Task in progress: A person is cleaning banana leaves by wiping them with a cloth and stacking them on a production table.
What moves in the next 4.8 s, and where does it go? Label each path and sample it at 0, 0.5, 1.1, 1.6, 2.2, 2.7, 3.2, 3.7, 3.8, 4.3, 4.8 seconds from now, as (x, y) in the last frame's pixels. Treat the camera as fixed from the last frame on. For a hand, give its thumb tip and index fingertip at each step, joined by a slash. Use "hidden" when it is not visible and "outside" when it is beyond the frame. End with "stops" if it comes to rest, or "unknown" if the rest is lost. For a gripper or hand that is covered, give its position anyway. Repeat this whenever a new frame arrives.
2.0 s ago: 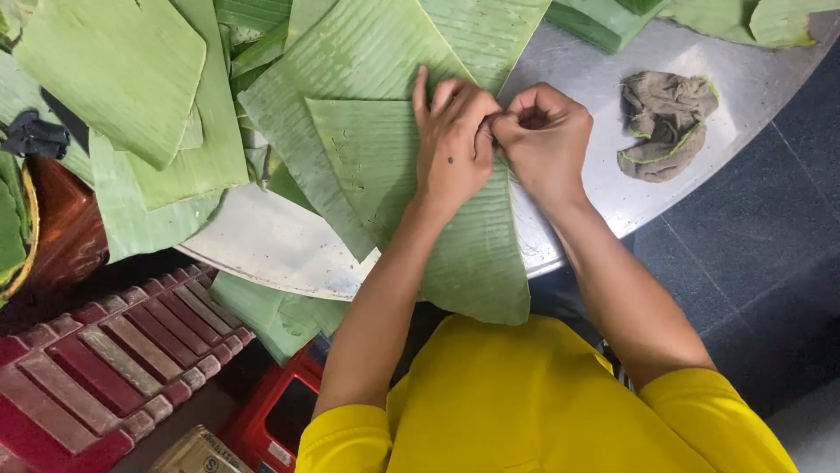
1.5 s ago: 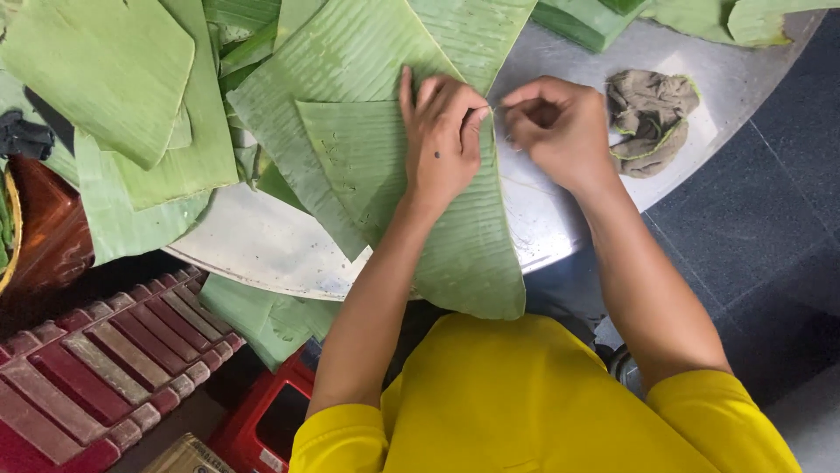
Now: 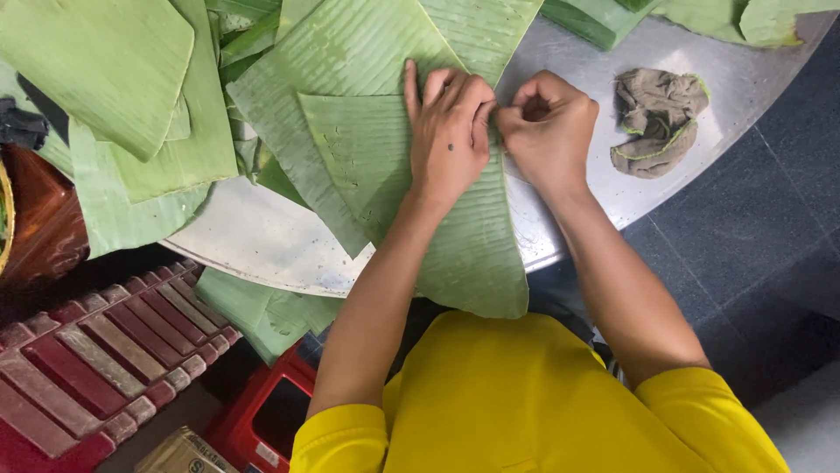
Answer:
grey cloth with green trim: (659, 118) (659, 118) (659, 118) (659, 118) (659, 118) (659, 118) (659, 118) (659, 118) (659, 118) (643, 116) (759, 69)
banana leaf piece with rounded edge: (415, 193) (416, 191) (414, 192) (412, 190) (411, 187) (412, 188) (415, 184) (411, 183) (411, 183) (418, 192) (462, 188)
left hand: (480, 109)/(484, 113) (496, 151)/(482, 92) (488, 163)/(492, 90) (486, 164)/(496, 93) (492, 167)/(500, 100) (487, 165)/(491, 97) (482, 161)/(491, 92) (492, 175)/(508, 108) (490, 170)/(509, 107) (456, 174)/(473, 120) (390, 118)/(372, 116)
right hand: (515, 113)/(516, 119) (515, 117)/(511, 101) (521, 121)/(514, 127) (520, 124)/(516, 126) (517, 121)/(518, 120) (511, 140)/(526, 119) (514, 148)/(512, 149) (527, 133)/(518, 142) (532, 140)/(520, 147) (643, 141)/(657, 93) (760, 60)/(752, 38)

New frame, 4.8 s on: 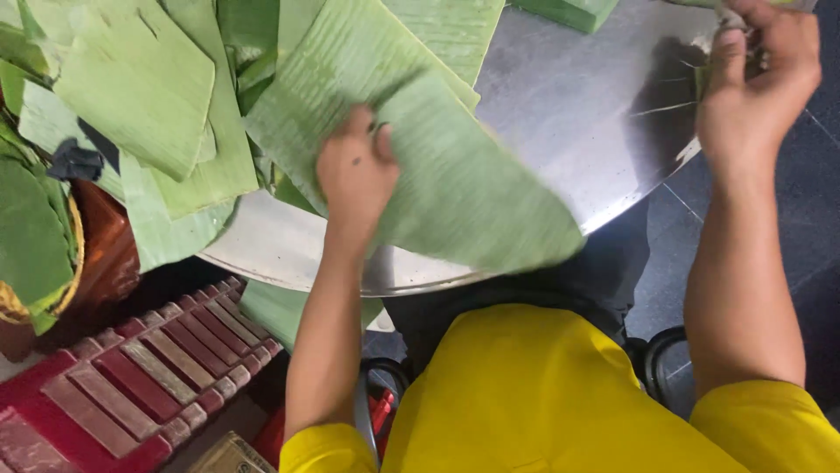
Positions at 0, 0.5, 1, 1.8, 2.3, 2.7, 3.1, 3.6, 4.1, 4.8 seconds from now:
grey cloth with green trim: (751, 33) (513, 123) (424, 228) (493, 94) (478, 138) (479, 121) (499, 182) (463, 210) (438, 196) (534, 87)
banana leaf piece with rounded edge: (459, 184) (436, 120) (478, 170) (476, 180) (500, 137) (508, 104) (505, 97) (500, 140) (497, 137) (516, 173)
narrow banana leaf strip: hidden hidden hidden hidden hidden (444, 218) (221, 228) stops
left hand: (384, 125)/(369, 125) (430, 221)/(401, 186) (410, 239)/(400, 225) (405, 248)/(397, 225) (448, 245)/(449, 217) (338, 252)/(357, 252) (366, 218)/(366, 192) (474, 239)/(479, 238) (470, 245)/(469, 249) (481, 239)/(470, 220)
right hand: (734, 23)/(727, 3) (521, 141)/(520, 126) (434, 248)/(423, 231) (503, 126)/(501, 123) (489, 152)/(484, 140) (498, 127)/(490, 123) (515, 197)/(502, 194) (473, 236)/(468, 239) (454, 215)/(447, 209) (541, 107)/(541, 117)

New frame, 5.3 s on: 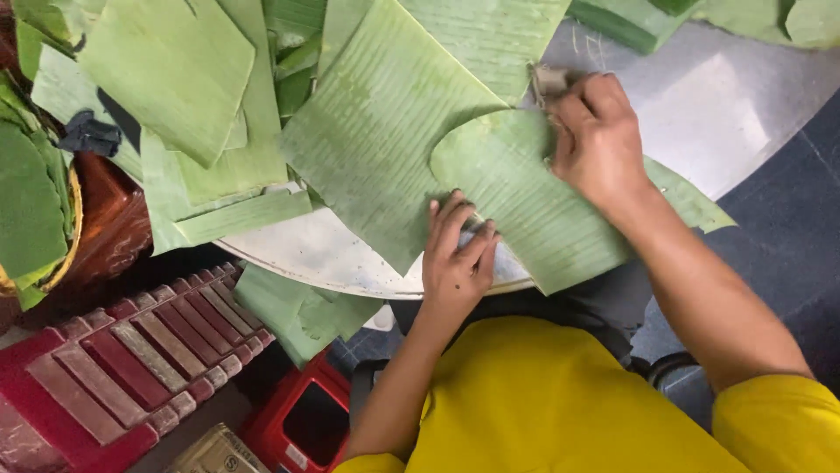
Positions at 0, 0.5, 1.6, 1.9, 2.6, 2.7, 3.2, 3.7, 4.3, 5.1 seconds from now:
grey cloth with green trim: (551, 87) (464, 163) hidden hidden (597, 40) (527, 107) (432, 158) (497, 183) (591, 168) (642, 121)
banana leaf piece with rounded edge: (558, 197) (574, 184) (686, 231) (577, 159) (524, 140) (515, 135) (523, 125) (520, 124) (518, 132) (155, 251)
left hand: (500, 231)/(493, 224) (483, 232)/(483, 231) (551, 262)/(559, 258) (445, 178)/(432, 161) (488, 230)/(493, 206) (483, 229)/(486, 206) (460, 224)/(469, 209) (464, 213)/(467, 199) (518, 213)/(496, 174) (188, 344)/(157, 358)
right hand: (557, 112)/(552, 112) (478, 177)/(461, 184) unknown

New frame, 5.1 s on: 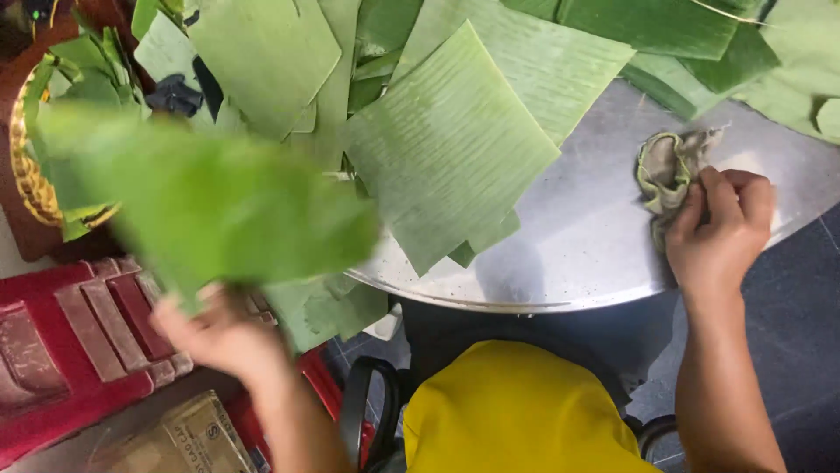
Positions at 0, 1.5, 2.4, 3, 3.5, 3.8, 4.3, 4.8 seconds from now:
grey cloth with green trim: (672, 173) (745, 182) (628, 119) (465, 221) (555, 174) (514, 236) (580, 186) (521, 256)
square banana leaf piece: (449, 147) (530, 171) (561, 207) (577, 198) (576, 206) (579, 205) (576, 166) (578, 167)
left hand: (221, 287)/(193, 291) (439, 119)/(432, 132) (494, 257)/(468, 220) (494, 261)/(463, 212) (504, 272)/(460, 214) (504, 274)/(463, 214) (539, 280)/(494, 184) (546, 276)/(491, 183)
right hand: (699, 185)/(706, 166) (790, 188)/(772, 192) (622, 151)/(623, 146) (505, 213)/(504, 206) (548, 207)/(544, 196) (514, 257)/(509, 249) (568, 224)/(564, 208) (550, 265)/(549, 261)

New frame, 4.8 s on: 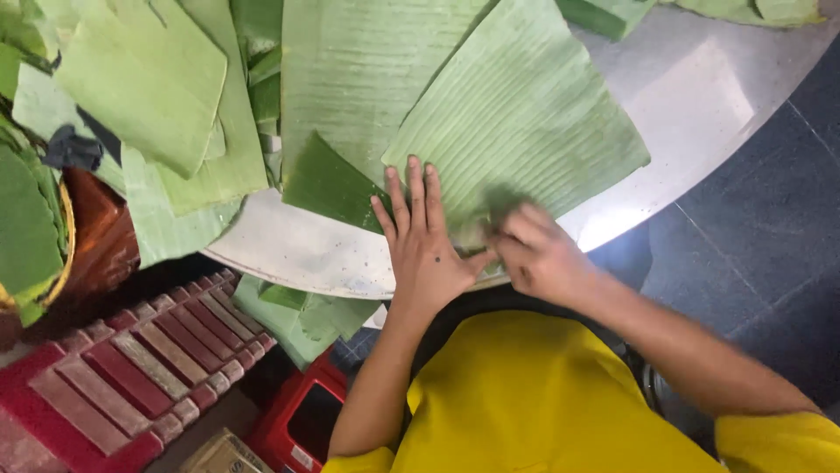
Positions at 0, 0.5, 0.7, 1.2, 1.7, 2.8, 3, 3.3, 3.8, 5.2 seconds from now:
grey cloth with green trim: (483, 229) (623, 117) (510, 211) (572, 134) (484, 248) (599, 193) (483, 226) (604, 108) (434, 163) (586, 55)
square banana leaf piece: (514, 125) (506, 126) (510, 127) (507, 127) (517, 130) (497, 185) (512, 173) (495, 179) (510, 176) (474, 207)
left hand: (509, 248)/(428, 165) (479, 228)/(435, 167) (457, 220)/(437, 169) (461, 225)/(435, 193) (438, 221)/(433, 193) (448, 247)/(438, 234) (460, 269)/(454, 267) (450, 271)/(452, 262) (443, 272)/(446, 264) (434, 297)/(449, 295)
right hand: (514, 232)/(512, 227) (594, 154)/(593, 171) (529, 234)/(524, 233) (567, 166)/(561, 150) (492, 277)/(475, 274) (650, 214)/(633, 204) (503, 260)/(477, 241) (598, 152)/(575, 136) (460, 197)/(437, 180) (630, 85)/(607, 51)

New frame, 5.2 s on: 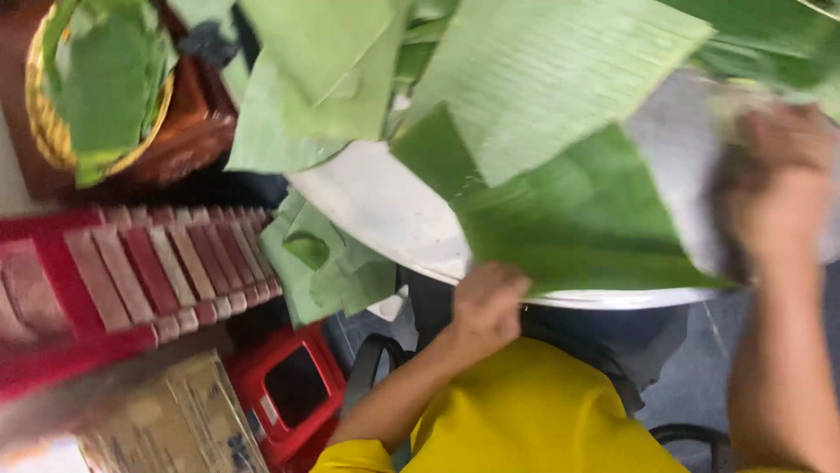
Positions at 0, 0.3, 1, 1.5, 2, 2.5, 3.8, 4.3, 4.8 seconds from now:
grey cloth with green trim: (745, 116) (756, 122) (786, 140) (786, 140) (786, 140) (772, 110) (577, 132) (591, 158) (582, 202)
square banana leaf piece: (577, 217) (383, 241) hidden hidden hidden hidden hidden hidden hidden
large rectangular banana leaf: (545, 72) (545, 72) (522, 103) (568, 129) (535, 136) (554, 147) (549, 165) (561, 154) (560, 151)
left hand: (501, 288)/(524, 288) (266, 270)/(278, 271) (395, 239)/(425, 195) (413, 226)/(454, 210) (360, 161)/(413, 127) (573, 243)/(534, 166) (511, 173)/(507, 145) (546, 161)/(577, 112) (632, 155)/(674, 128)

